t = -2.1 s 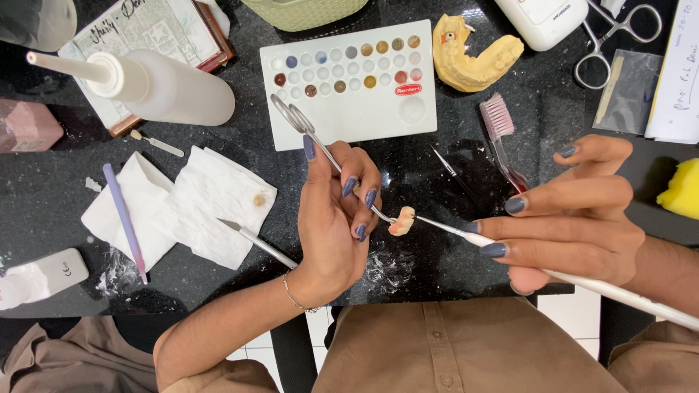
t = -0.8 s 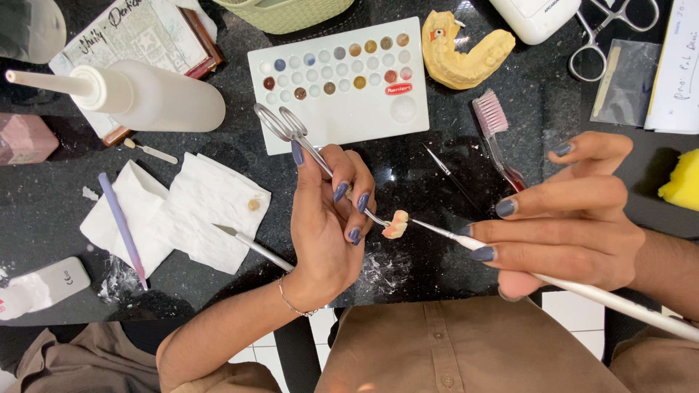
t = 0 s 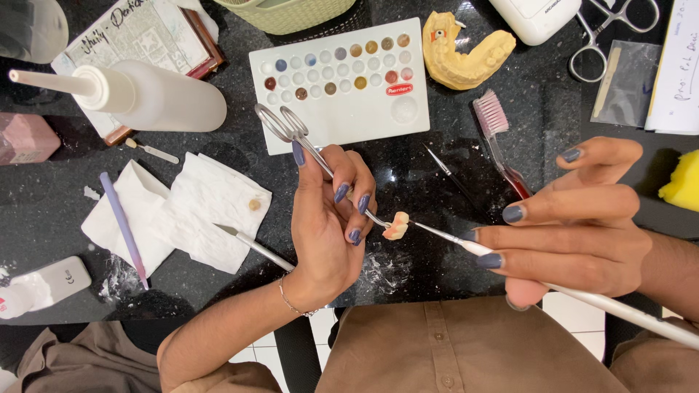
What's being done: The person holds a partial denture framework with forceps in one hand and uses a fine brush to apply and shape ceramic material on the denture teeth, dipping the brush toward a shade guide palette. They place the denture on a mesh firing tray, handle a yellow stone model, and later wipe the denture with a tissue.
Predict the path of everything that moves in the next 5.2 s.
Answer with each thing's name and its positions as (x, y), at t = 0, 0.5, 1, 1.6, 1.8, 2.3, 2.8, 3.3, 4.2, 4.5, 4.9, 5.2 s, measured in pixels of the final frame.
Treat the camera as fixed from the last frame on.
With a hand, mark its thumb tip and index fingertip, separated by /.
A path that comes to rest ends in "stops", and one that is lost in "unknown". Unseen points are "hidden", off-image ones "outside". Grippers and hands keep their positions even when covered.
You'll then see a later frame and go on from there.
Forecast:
curved steel forceps: (323, 164) (315, 155) (276, 126) (242, 121) (241, 133) (177, 91) hidden hidden hidden hidden hidden hidden
small ceramic partial denture: (398, 226) (396, 222) (382, 213) (369, 228) (370, 240) (356, 243) hidden hidden hidden hidden hidden hidden
white-handled fine brush: (559, 287) (573, 281) (638, 302) outside outside hidden hidden hidden hidden hidden hidden hidden
left hand: (296, 154)/(339, 195) (287, 142)/(335, 187) (234, 101)/(299, 166) (194, 100)/(273, 174) (196, 113)/(274, 183) (112, 65)/(219, 168) unknown
right hand: (515, 311)/(498, 260) (525, 305)/(507, 251) (558, 330)/(528, 250) outside/(566, 291) outside/(553, 311) unknown

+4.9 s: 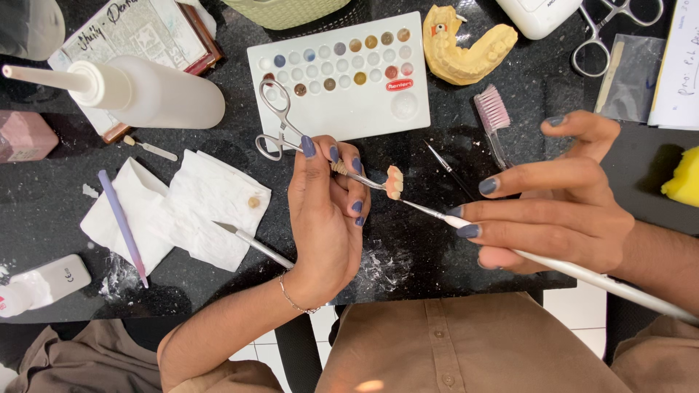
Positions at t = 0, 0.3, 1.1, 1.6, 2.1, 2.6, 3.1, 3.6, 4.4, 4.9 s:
curved steel forceps: (321, 160) (325, 161) (324, 161) (324, 170) (321, 170) (318, 175) (320, 179) (312, 179) (348, 211) (384, 261)
small ceramic partial denture: (394, 182) (391, 181) (382, 180) (378, 187) (374, 187) (370, 192) (371, 194) (369, 205) (364, 266) (363, 307)
white-handled fine brush: (543, 260) (524, 254) (497, 247) (482, 250) (472, 245) (464, 250) (463, 252) (449, 204) (399, 251) (392, 269)
left hand: (307, 147)/(336, 161) (313, 148)/(339, 160) (311, 151)/(334, 162) (310, 160)/(334, 170) (308, 161)/(331, 170) (306, 165)/(328, 176) (309, 170)/(330, 179) (297, 176)/(322, 189) (339, 188)/(343, 221) (397, 247)/(389, 275)
right hand: (476, 261)/(478, 232) (471, 263)/(466, 233) (450, 225)/(442, 225) (441, 228)/(433, 228) (430, 229)/(424, 225) (426, 237)/(420, 231) (431, 247)/(422, 233) (421, 181)/(421, 186) (402, 229)/(387, 232) (414, 226)/(395, 220)

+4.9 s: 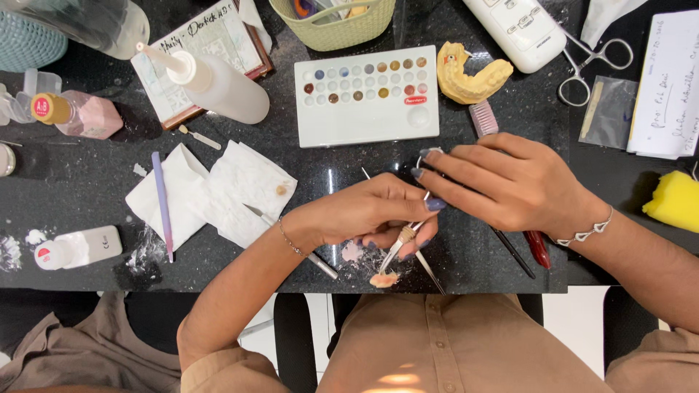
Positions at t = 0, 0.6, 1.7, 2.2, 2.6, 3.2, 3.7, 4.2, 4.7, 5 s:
curved steel forceps: (413, 222) (433, 161) (435, 216) (458, 247) (461, 267) (470, 289) outside outside outside outside
small ceramic partial denture: (383, 281) (404, 110) (444, 188) (445, 192) (458, 213) (473, 241) outside outside outside outside
left hand: (431, 203)/(419, 242) (417, 164)/(428, 147) (446, 221)/(454, 217) (464, 250)/(475, 279) (469, 263)/(474, 291) (479, 285)/(484, 306) outside outside outside outside
right hand: (453, 177)/(430, 165) (448, 194)/(438, 179) (437, 246)/(435, 234) outside outside outside outside outside unknown

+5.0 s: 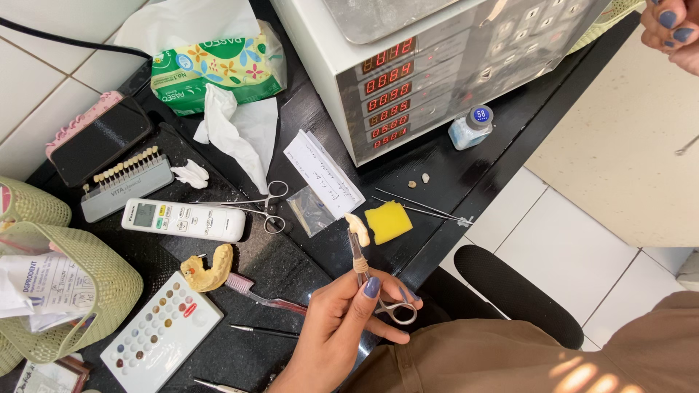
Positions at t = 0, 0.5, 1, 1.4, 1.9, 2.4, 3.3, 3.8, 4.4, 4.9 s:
curved steel forceps: (366, 279) (365, 279) (370, 268) (374, 270) (399, 250) (402, 242) (433, 224) (431, 231) (214, 364) outside
small ceramic partial denture: (358, 229) (358, 229) (362, 221) (366, 222) (393, 195) (392, 185) (419, 167) (417, 172) (160, 352) outside
steel cross-action tweezers: hidden hidden (665, 23) (629, 64) (617, 69) hidden hidden hidden hidden (349, 230)
beige mesh firing tray: hidden hidden hidden hidden hidden hidden outside outside (372, 212) (252, 347)
left hand: (370, 281)/(398, 294) (370, 279)/(397, 295) (373, 269)/(400, 283) (379, 270)/(405, 285) (402, 251)/(430, 266) (403, 242)/(433, 262) (438, 225)/(463, 252) (434, 231)/(460, 258) (210, 365)/(252, 357) outside
right hand: (570, 354)/(590, 376) (558, 345)/(581, 358) (554, 276)/(568, 285) (605, 24)/(601, 64) (598, 37)/(598, 79) (415, 226)/(432, 213) (561, 41)/outside (569, 38)/(576, 10) (371, 241)/(363, 231) (242, 379)/(227, 375)

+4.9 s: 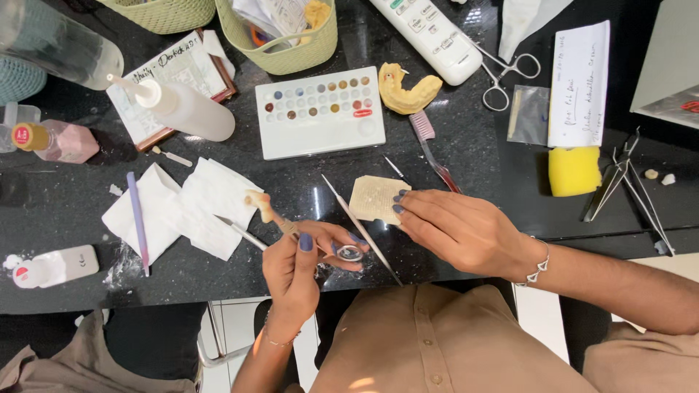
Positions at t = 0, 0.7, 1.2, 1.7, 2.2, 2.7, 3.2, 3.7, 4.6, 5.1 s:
curved steel forceps: (303, 237) (297, 237) (311, 181) (290, 150) (286, 150) (287, 150) (296, 163) (306, 176) (337, 221) (353, 270)
small ceramic partial denture: (259, 203) (267, 210) (305, 128) (287, 99) (291, 97) (290, 97) (312, 121) (314, 125) (385, 184) (372, 240)
beige mesh firing tray: (379, 200) (372, 186) stops
yellow stone dental model: (407, 97) (407, 97) (407, 97) (386, 84) (386, 90) (401, 95) stops
left hand: (305, 234)/(331, 247) (297, 234)/(320, 254) (308, 181)/(327, 206) (290, 154)/(311, 179) (287, 154)/(304, 180) (285, 153)/(310, 178) (299, 162)/(325, 164) (304, 182)/(337, 191) (334, 227)/(345, 241) (356, 275)/(360, 281)
right hand: (412, 226)/(408, 211) (393, 227)/(370, 202) (398, 79)/(381, 53) (381, 54)/(363, 39) (383, 61)/(360, 50) (412, 98)/(415, 92) (449, 220)/(444, 208) (432, 252)/(430, 241) (375, 236)/(366, 161) (357, 265)/(349, 246)

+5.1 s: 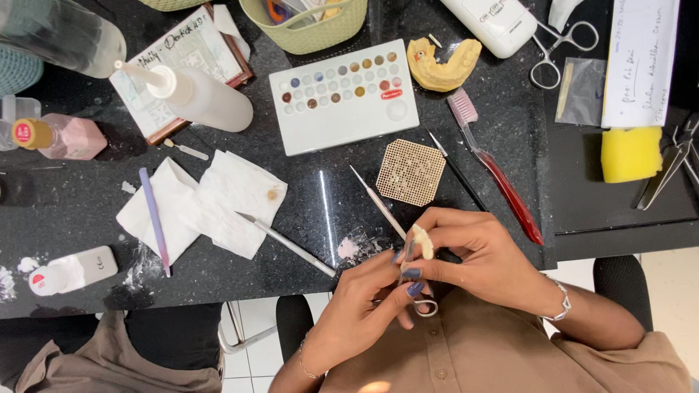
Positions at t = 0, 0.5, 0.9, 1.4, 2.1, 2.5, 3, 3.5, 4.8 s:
curved steel forceps: (410, 278) (421, 277) (423, 274) (420, 274) (354, 268) (353, 262) (353, 263) (324, 257) (260, 255)
small ceramic partial denture: (423, 241) (450, 251) (455, 249) (459, 251) (430, 182) (414, 176) stops
black-handled fine brush: (471, 192) (471, 192) (471, 192) (471, 192) (471, 192) (471, 192) (471, 192) (471, 192) (509, 160)
left hand: (416, 285)/(417, 289) (426, 285)/(416, 285) (430, 282)/(424, 282) (427, 282)/(421, 277) (363, 269)/(365, 275) (360, 261)/(363, 266) (359, 263)/(362, 267) (329, 257)/(346, 273) (253, 258)/(276, 276)
right hand: (415, 273)/(404, 252) (463, 279)/(440, 221) (466, 272)/(452, 229) (467, 270)/(461, 232) (441, 199)/(427, 173) (422, 191)/(407, 166) (421, 195)/(403, 156) (498, 191)/(498, 168) (450, 140)/(448, 130)

